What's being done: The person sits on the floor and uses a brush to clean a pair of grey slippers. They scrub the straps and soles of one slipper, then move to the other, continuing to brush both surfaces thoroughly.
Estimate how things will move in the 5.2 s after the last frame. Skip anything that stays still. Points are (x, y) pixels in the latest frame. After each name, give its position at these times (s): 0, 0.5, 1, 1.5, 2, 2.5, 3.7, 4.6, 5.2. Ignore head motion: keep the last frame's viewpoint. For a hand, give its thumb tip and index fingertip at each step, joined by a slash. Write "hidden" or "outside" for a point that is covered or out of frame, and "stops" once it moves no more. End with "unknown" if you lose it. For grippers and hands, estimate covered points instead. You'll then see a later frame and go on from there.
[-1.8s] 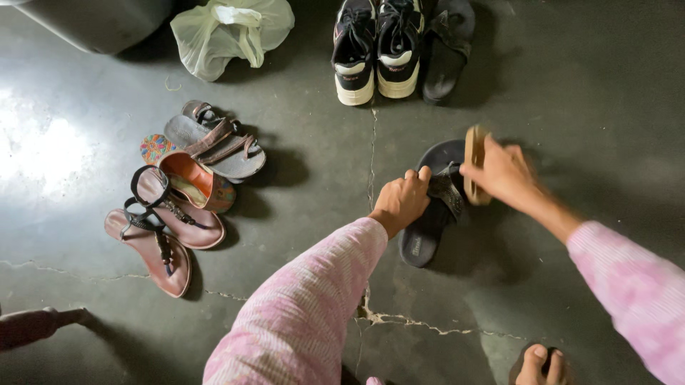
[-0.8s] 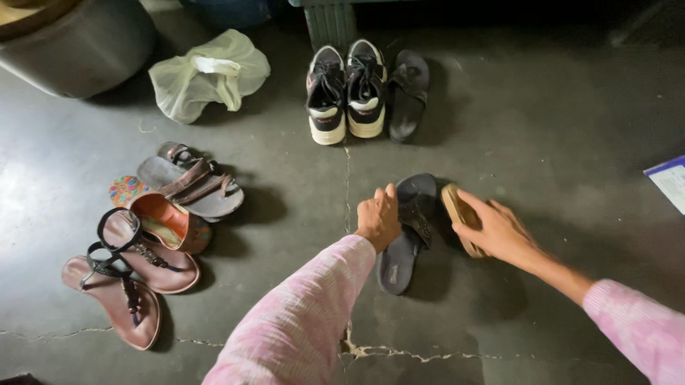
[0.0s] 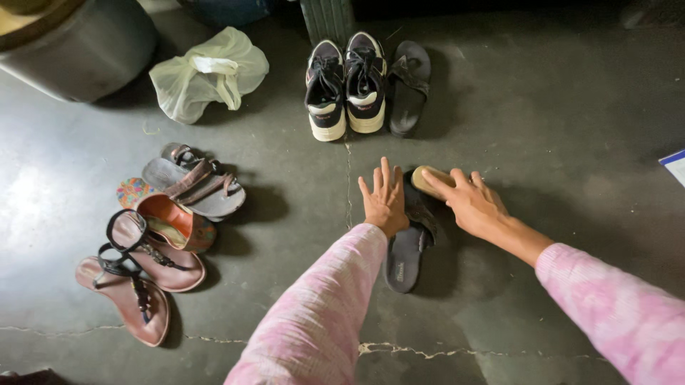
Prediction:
wooden shoe brush: (443, 187) (436, 197) (434, 178) (452, 170) (449, 208) (439, 202) (433, 208) (504, 214) (489, 227)
dark grey slipper with patterned strap: (411, 229) (415, 230) (412, 230) (417, 230) (420, 205) (422, 201) (421, 192) (439, 190) (436, 191)
left hand: (403, 222)/(396, 167) (401, 219)/(397, 168) (402, 222)/(397, 166) (406, 228)/(431, 190) (418, 191)/(409, 156) (414, 173)/(402, 163) (429, 176)/(402, 155) (417, 192)/(413, 156) (421, 174)/(423, 169)
right hand: (457, 202)/(424, 178) (451, 194)/(408, 181) (453, 195)/(416, 174) (453, 170)/(461, 147) (451, 219)/(455, 198) (430, 219)/(420, 193) (423, 224)/(416, 193) (501, 237)/(498, 200) (494, 244)/(487, 215)

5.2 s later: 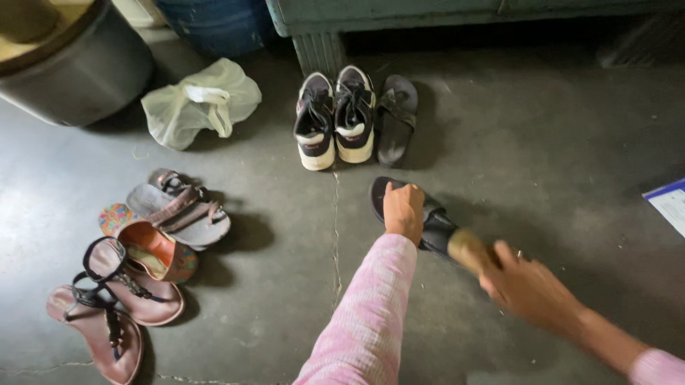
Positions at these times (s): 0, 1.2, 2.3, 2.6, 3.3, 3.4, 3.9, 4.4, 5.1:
wooden shoe brush: (477, 258) (436, 286) (444, 280) (438, 270) (437, 244) (443, 234) (447, 272) (461, 252) (426, 239)
dark grey slipper with patterned strap: (426, 219) (417, 228) (415, 229) (418, 230) (416, 229) (416, 228) (419, 224) (419, 228) (415, 231)
left hand: (411, 203)/(413, 197) (417, 211)/(424, 176) (417, 213)/(424, 177) (415, 211)/(424, 178) (417, 203)/(421, 175) (417, 206)/(420, 174) (418, 216)/(420, 175) (413, 209)/(416, 177) (415, 215)/(399, 192)
right hand: (483, 276)/(476, 246) (456, 292)/(416, 292) (449, 286)/(438, 281) (458, 272)/(422, 273) (459, 255)/(421, 246) (471, 245)/(425, 238) (471, 270)/(428, 273) (486, 266)/(445, 249) (424, 255)/(419, 226)

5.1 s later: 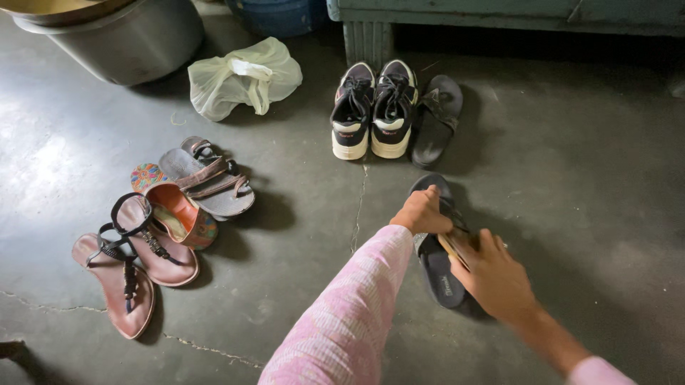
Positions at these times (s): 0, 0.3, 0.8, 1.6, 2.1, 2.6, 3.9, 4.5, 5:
wooden shoe brush: (456, 248) (434, 257) (433, 256) (443, 249) (446, 243) (448, 247) (454, 277) (451, 301) (473, 280)
left hand: (445, 223)/(431, 197) (446, 213)/(440, 201) (417, 208)/(427, 194) (417, 209)/(425, 200) (416, 212)/(431, 199) (420, 207)/(433, 195) (436, 217)/(440, 209) (439, 221)/(434, 208) (436, 231)/(421, 210)
right hand: (450, 264)/(450, 233) (434, 285)/(426, 244) (434, 285)/(428, 240) (432, 258)/(437, 228) (430, 247)/(438, 228) (436, 257)/(438, 226) (451, 294)/(466, 264) (440, 317)/(459, 282) (474, 278)/(465, 269)

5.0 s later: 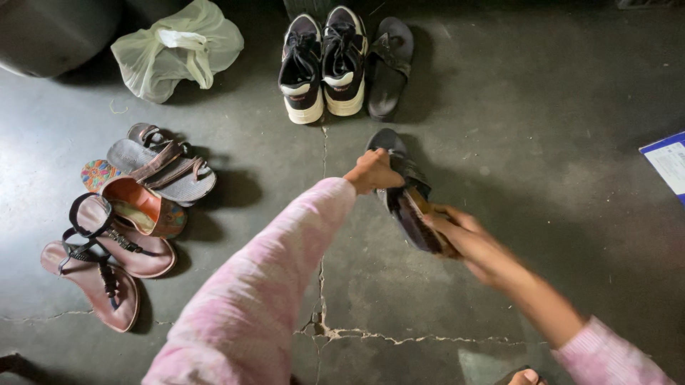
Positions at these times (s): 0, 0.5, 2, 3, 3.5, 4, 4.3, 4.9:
wooden shoe brush: (430, 221) (394, 218) (401, 200) (467, 229) hidden hidden (624, 233) (452, 279)
dark grey slipper with patterned strap: (405, 190) (393, 181) (396, 189) (448, 103) hidden outside (529, 99) (395, 287)
left hand: (397, 181)/(383, 162) (384, 175)/(387, 168) (393, 157)/(388, 160) (443, 108)/(444, 96) unknown
right hand: (430, 219)/(424, 212) (387, 225)/(389, 198) (403, 188)/(389, 194) (482, 216)/(445, 191) unknown

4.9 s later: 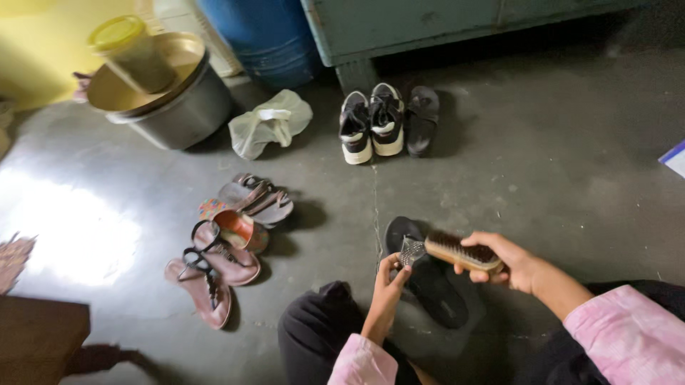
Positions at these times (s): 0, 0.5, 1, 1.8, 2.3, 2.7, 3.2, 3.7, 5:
wooden shoe brush: (463, 253) (445, 219) (432, 252) (429, 220) (420, 246) (488, 193) (452, 221) (438, 241) (433, 263)
dark grey slipper with patterned strap: (425, 272) (424, 258) (424, 258) (436, 268) (433, 258) (432, 257) (408, 261) (407, 264) (421, 252)
left hand: (412, 266)/(404, 253) (432, 291)/(379, 256) (434, 290)/(368, 256) (435, 283)/(415, 262) (435, 280)/(412, 258) (427, 271)/(407, 248) (380, 259)/(380, 250) (381, 264)/(380, 250) (417, 249)/(402, 246)
right hand: (469, 240)/(456, 256) (456, 232)/(443, 211) (449, 256)/(427, 255) (449, 233)/(416, 223) (438, 251)/(411, 246) (494, 192)/(495, 180) (457, 221)/(451, 214) (446, 251)/(437, 226) (421, 274)/(426, 251)

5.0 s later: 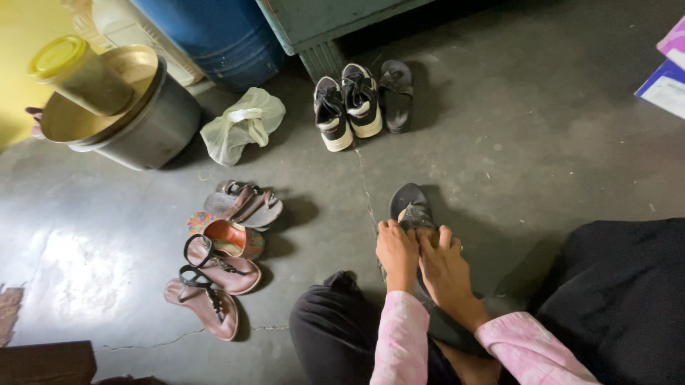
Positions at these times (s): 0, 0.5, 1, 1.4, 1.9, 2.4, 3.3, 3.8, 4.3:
wooden shoe brush: (428, 242) (426, 240) (417, 238) (416, 257) (431, 248) (424, 276) (420, 247) stops
dark grey slipper with patterned strap: (417, 233) (420, 239) (416, 241) (409, 242) (409, 245) (414, 242) (397, 244) stops
left hand: (412, 230)/(398, 229) (402, 204)/(391, 197) (405, 192)/(393, 208) (404, 186)/(390, 216) (410, 193)/(395, 209) (410, 236)/(395, 210) (401, 269)/(374, 244) (409, 335)/(396, 317) (479, 331)/(486, 325)
right hand: (418, 255)/(420, 232) (416, 254)/(413, 230) (411, 249)/(406, 226) (420, 270)/(405, 249) (437, 269)/(424, 239) (443, 289)/(421, 268) (427, 267)/(425, 226) (424, 261)/(421, 227) (431, 258)/(424, 228)

